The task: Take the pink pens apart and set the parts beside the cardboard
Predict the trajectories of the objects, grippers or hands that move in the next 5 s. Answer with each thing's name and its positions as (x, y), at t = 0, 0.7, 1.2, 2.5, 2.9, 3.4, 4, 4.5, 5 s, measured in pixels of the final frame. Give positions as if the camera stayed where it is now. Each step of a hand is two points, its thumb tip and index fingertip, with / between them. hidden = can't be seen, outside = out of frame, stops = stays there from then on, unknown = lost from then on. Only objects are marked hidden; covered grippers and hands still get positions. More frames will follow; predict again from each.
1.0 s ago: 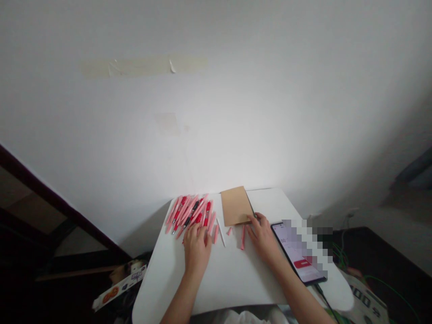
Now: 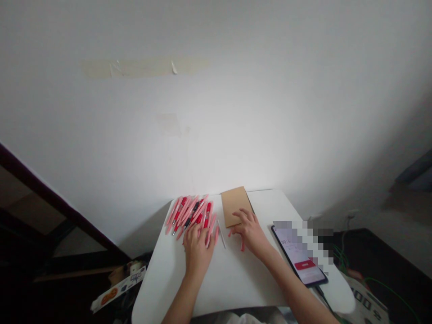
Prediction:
small pink pen clicker: (229, 234) (230, 233) (234, 226) stops
left hand: (210, 234)/(209, 231) (214, 234)/(215, 229) (229, 233)/(229, 233) (229, 229)/(231, 231) (228, 231)/(231, 232) (229, 231)/(232, 232) (231, 230)/(231, 230) stops
right hand: (236, 231)/(231, 234) (236, 225)/(233, 227) (244, 221)/(238, 219) (241, 224)/(238, 223) stops

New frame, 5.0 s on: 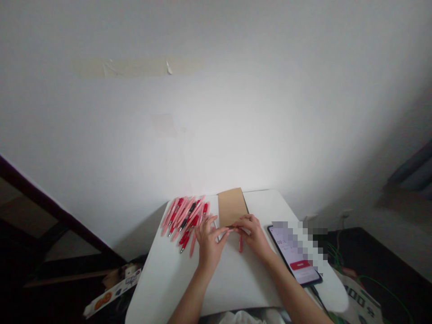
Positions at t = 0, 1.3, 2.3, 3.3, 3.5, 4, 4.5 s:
pink pen barrel: (241, 243) (235, 238) (236, 226) (238, 225) stops
small pink pen clicker: (229, 230) (218, 226) (226, 228) hidden hidden hidden hidden
right hand: (237, 228)/(232, 226) (240, 236)/(236, 237) (240, 227)/(236, 226) (238, 226)/(235, 223) (241, 224)/(239, 223) (238, 229)/(236, 227) (239, 225)/(238, 222)

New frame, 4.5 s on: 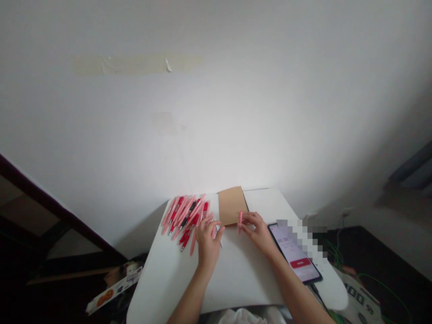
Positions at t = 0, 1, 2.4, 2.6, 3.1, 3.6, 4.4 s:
pink pen barrel: (240, 222) (234, 235) hidden hidden hidden hidden hidden
left hand: (222, 227)/(221, 225) (216, 228)/(218, 226) (214, 233)/(216, 236) (213, 232)/(215, 235) (209, 228)/(210, 227) stops
right hand: (239, 224)/(238, 221) (233, 236)/(231, 232) (230, 239)/(223, 238) (228, 239)/(222, 238) (223, 240)/(217, 239) (221, 241)/(215, 241) (219, 243)/(216, 246)

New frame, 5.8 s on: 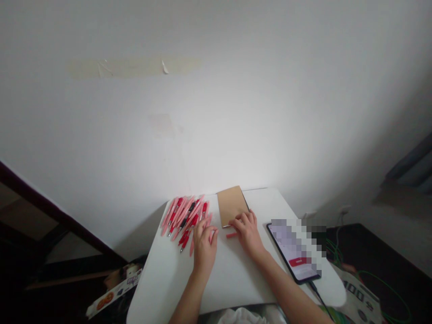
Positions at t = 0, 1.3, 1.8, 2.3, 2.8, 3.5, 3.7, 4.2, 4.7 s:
left hand: (215, 231)/(217, 231) (217, 232)/(220, 232) (219, 232)/(222, 232) (220, 233)/(223, 232) (218, 231)/(220, 231) (210, 231)/(210, 230) (208, 232)/(208, 232) (210, 232)/(209, 233) (214, 229)/(213, 228)
right hand: (234, 225)/(228, 224) (231, 228)/(225, 227) (229, 230)/(223, 228) (229, 231)/(222, 228) (233, 227)/(230, 226) (238, 222)/(235, 222) stops

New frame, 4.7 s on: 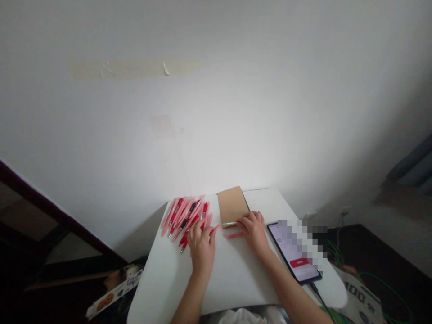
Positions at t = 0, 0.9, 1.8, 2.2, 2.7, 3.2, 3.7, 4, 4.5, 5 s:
pink pen barrel: (234, 236) (234, 236) (234, 236) (234, 236) (234, 236) (234, 236) (234, 236) (234, 235) (238, 227) (246, 222)
pink pen grip section: (215, 230) (217, 230) (223, 231) (224, 232) (221, 230) (222, 231) (218, 228) stops
right hand: (238, 222)/(236, 223) (235, 225)/(233, 226) (231, 230)/(227, 229) (232, 230)/(229, 227) (236, 225)/(235, 221) (237, 225)/(235, 226) (239, 224)/(240, 216) (232, 236)/(234, 234) (239, 226)/(238, 226) (244, 222)/(242, 220)

